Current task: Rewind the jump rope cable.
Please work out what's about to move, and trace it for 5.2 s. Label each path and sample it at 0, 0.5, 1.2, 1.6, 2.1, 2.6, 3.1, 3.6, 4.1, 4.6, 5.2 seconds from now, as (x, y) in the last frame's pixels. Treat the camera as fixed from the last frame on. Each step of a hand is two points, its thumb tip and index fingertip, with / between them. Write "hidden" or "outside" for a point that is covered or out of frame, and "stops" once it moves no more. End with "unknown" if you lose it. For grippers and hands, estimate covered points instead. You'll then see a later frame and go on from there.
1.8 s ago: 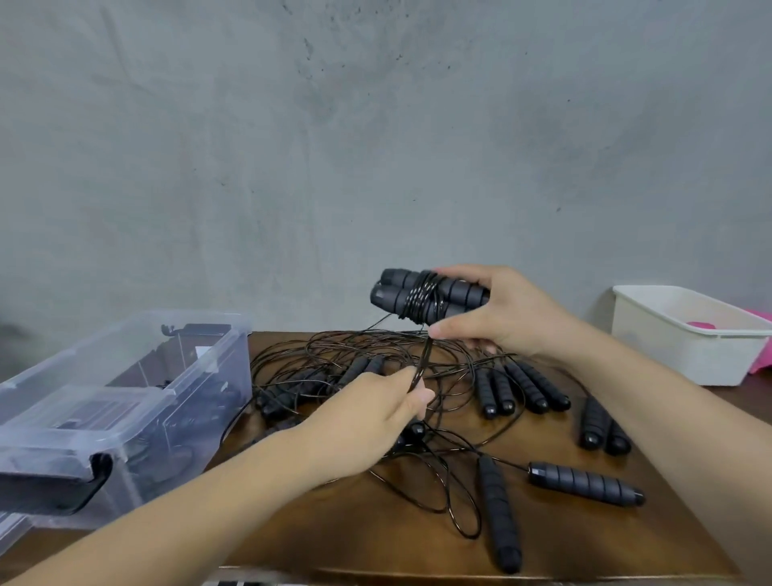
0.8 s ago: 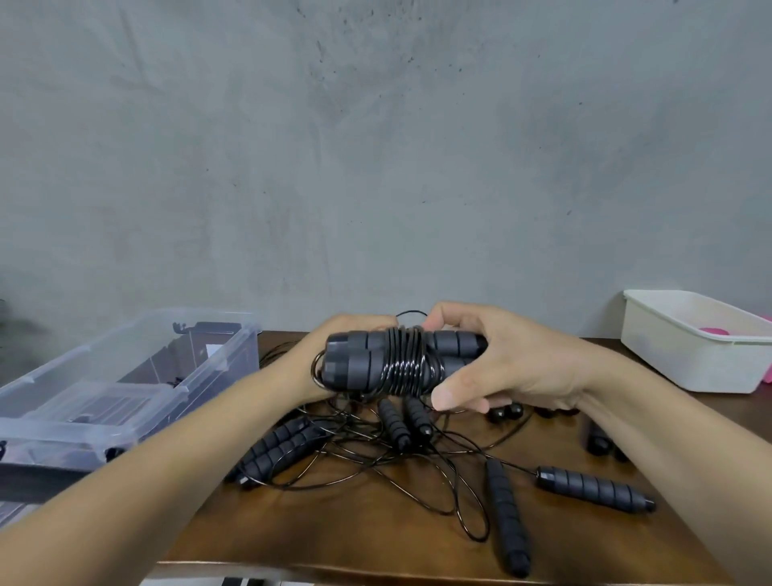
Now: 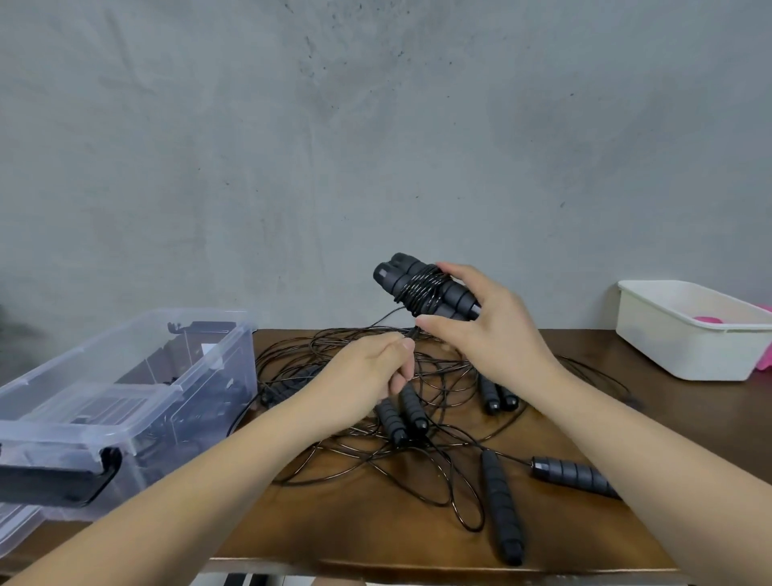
black jump rope with foam handles: (426, 290) (421, 303) (421, 295) (414, 283) (439, 279) (476, 253) (427, 292) (426, 271) (448, 258) (471, 248) (427, 291)
left hand: (411, 341)/(407, 379) (419, 357)/(415, 379) (362, 367)/(403, 347) (425, 378)/(427, 364) (375, 381)/(394, 387) (324, 382)/(340, 383) (318, 352)/(329, 344) (378, 368)/(372, 366) (386, 418)/(375, 364) (336, 403)/(319, 427) (373, 414)/(394, 363)
right hand: (420, 321)/(436, 265) (424, 331)/(429, 283) (429, 323)/(427, 276) (421, 311)/(420, 270) (441, 305)/(450, 260) (467, 279)/(482, 242) (432, 318)/(435, 279) (434, 298)/(438, 260) (447, 287)/(458, 242) (467, 273)/(482, 232) (432, 319)/(437, 273)

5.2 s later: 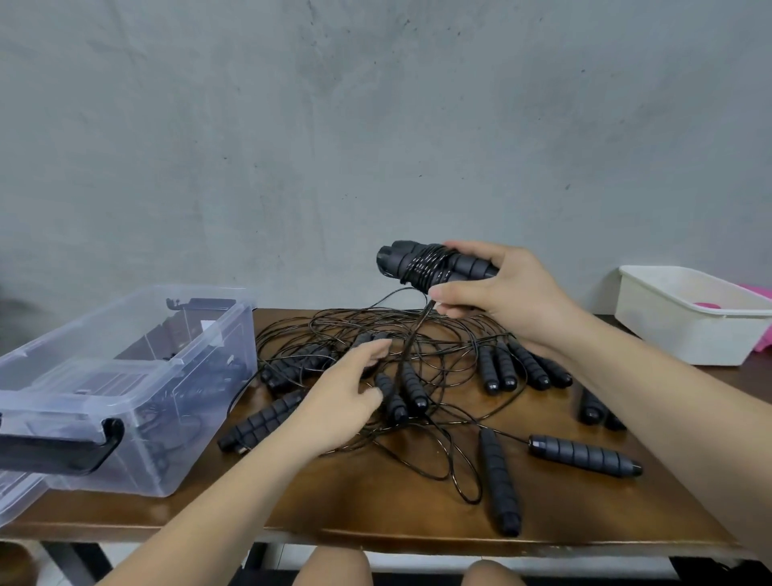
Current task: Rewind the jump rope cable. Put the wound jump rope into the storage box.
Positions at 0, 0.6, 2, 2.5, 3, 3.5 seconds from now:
black jump rope with foam handles: (432, 267) (431, 301) (410, 329) (359, 406) (333, 396) (227, 313)
left hand: (375, 390)/(397, 340) (413, 335)/(402, 346) (411, 370)/(383, 379) (395, 374)/(389, 343) (352, 342)/(359, 351) (248, 356)/(264, 300)
right hand: (437, 295)/(442, 250) (439, 340)/(434, 276) (418, 357)/(443, 322) (385, 427)/(391, 379) (370, 415)/(375, 366) (253, 351)/(276, 307)

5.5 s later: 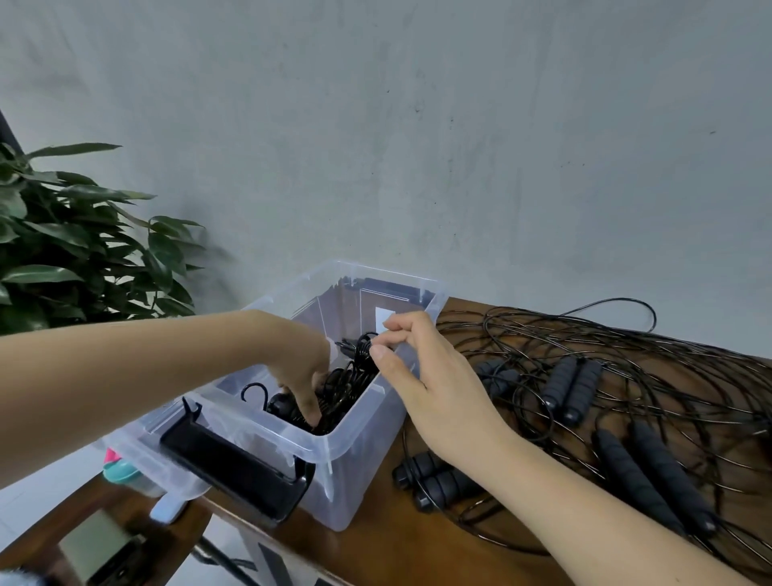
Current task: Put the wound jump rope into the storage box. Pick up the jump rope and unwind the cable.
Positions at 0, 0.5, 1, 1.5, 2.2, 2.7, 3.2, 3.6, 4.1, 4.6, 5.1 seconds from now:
left hand: (318, 422)/(303, 397) (401, 296)/(402, 304) (668, 441)/(663, 446) outside outside (693, 420)/(688, 433) (749, 471)/(736, 474) (684, 416)/(666, 433) (713, 453)/(720, 453) (686, 415)/(681, 418) (739, 437)/(737, 442)
right hand: (380, 348)/(384, 327) (497, 353)/(484, 325) outside outside outside (745, 448)/(750, 451) (766, 446)/(765, 458) outside (755, 456)/(762, 455) outside outside

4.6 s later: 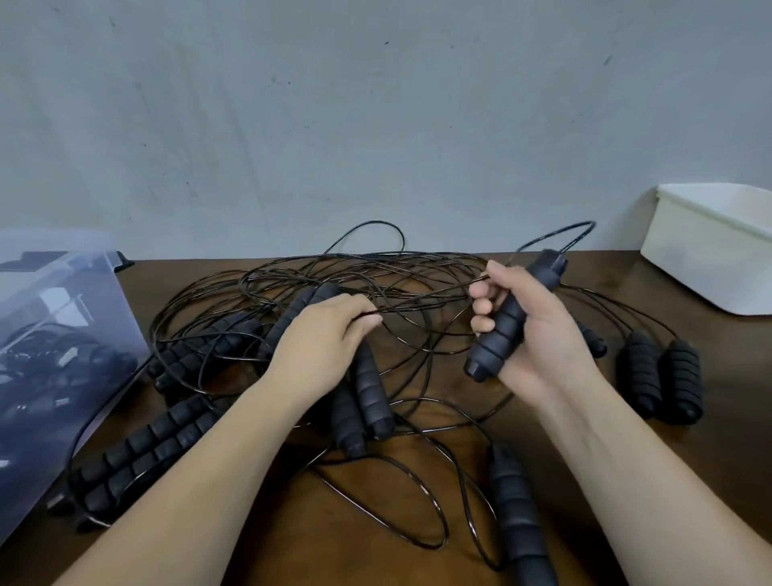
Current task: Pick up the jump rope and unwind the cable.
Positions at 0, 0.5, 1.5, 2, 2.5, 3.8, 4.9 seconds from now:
black jump rope with foam handles: (515, 315) (458, 343) (455, 344) (507, 316) (453, 344) (499, 321) (499, 320)
left hand: (377, 314)/(377, 319) (398, 320)/(404, 326) (403, 329)/(407, 337) (377, 316)/(357, 335) (396, 328)/(395, 339) (398, 325)/(400, 324) (394, 315)/(387, 319)
right hand: (486, 270)/(491, 284) (422, 313)/(422, 316) (421, 313)/(425, 322) (480, 267)/(477, 285) (417, 320)/(424, 327) (468, 283)/(471, 307) (468, 287)/(476, 299)

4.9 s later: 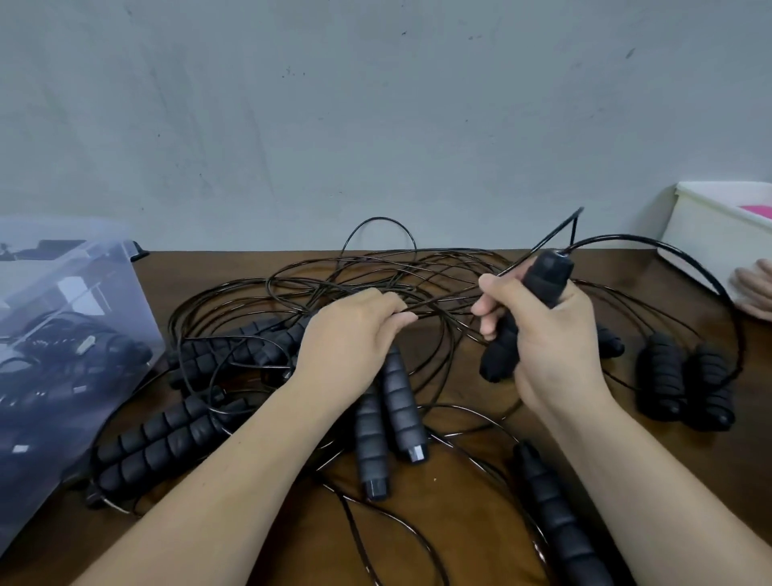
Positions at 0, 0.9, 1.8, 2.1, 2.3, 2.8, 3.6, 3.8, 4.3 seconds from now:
black jump rope with foam handles: (526, 315) (525, 318) (484, 348) (540, 311) (531, 317) (477, 350) (472, 355) (481, 344) (513, 325)
left hand: (411, 309)/(403, 313) (409, 334)/(409, 315) (426, 339)/(407, 346) (391, 325)/(376, 320) (402, 317)/(376, 322) (421, 338)/(404, 335) (422, 336)/(410, 339) (422, 335)/(405, 333) (433, 330)/(418, 326)
right hand: (489, 281)/(497, 294) (490, 276)/(486, 284) (443, 316)/(447, 319) (504, 271)/(501, 277) (496, 267)/(490, 281) (436, 318)/(439, 328) (430, 321)/(435, 333) (439, 312)/(442, 319) (482, 283)/(482, 287)

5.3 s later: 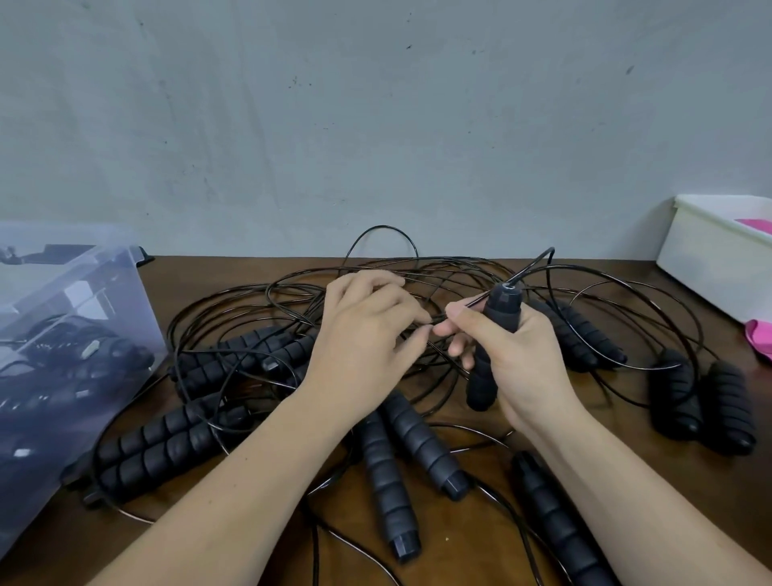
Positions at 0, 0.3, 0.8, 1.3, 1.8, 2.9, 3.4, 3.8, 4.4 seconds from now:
black jump rope with foam handles: (493, 346) (505, 340) (497, 345) (511, 340) (480, 356) (486, 358) (475, 365) (489, 352) (527, 331)
left hand: (426, 328)/(424, 324) (413, 314)/(412, 312) (412, 316)/(404, 323) (406, 308)/(388, 321) (419, 329)/(404, 348) (414, 307)/(404, 336) (420, 323)/(410, 342) (432, 334)/(410, 354) (415, 330)/(401, 347)
right hand: (459, 310)/(455, 314) (470, 301)/(465, 308) (462, 299)/(461, 305) (473, 297)/(477, 310) (442, 318)/(443, 323) (454, 326)/(450, 319) (436, 319)/(436, 325) (451, 309)/(454, 324) (499, 279)/(492, 296)

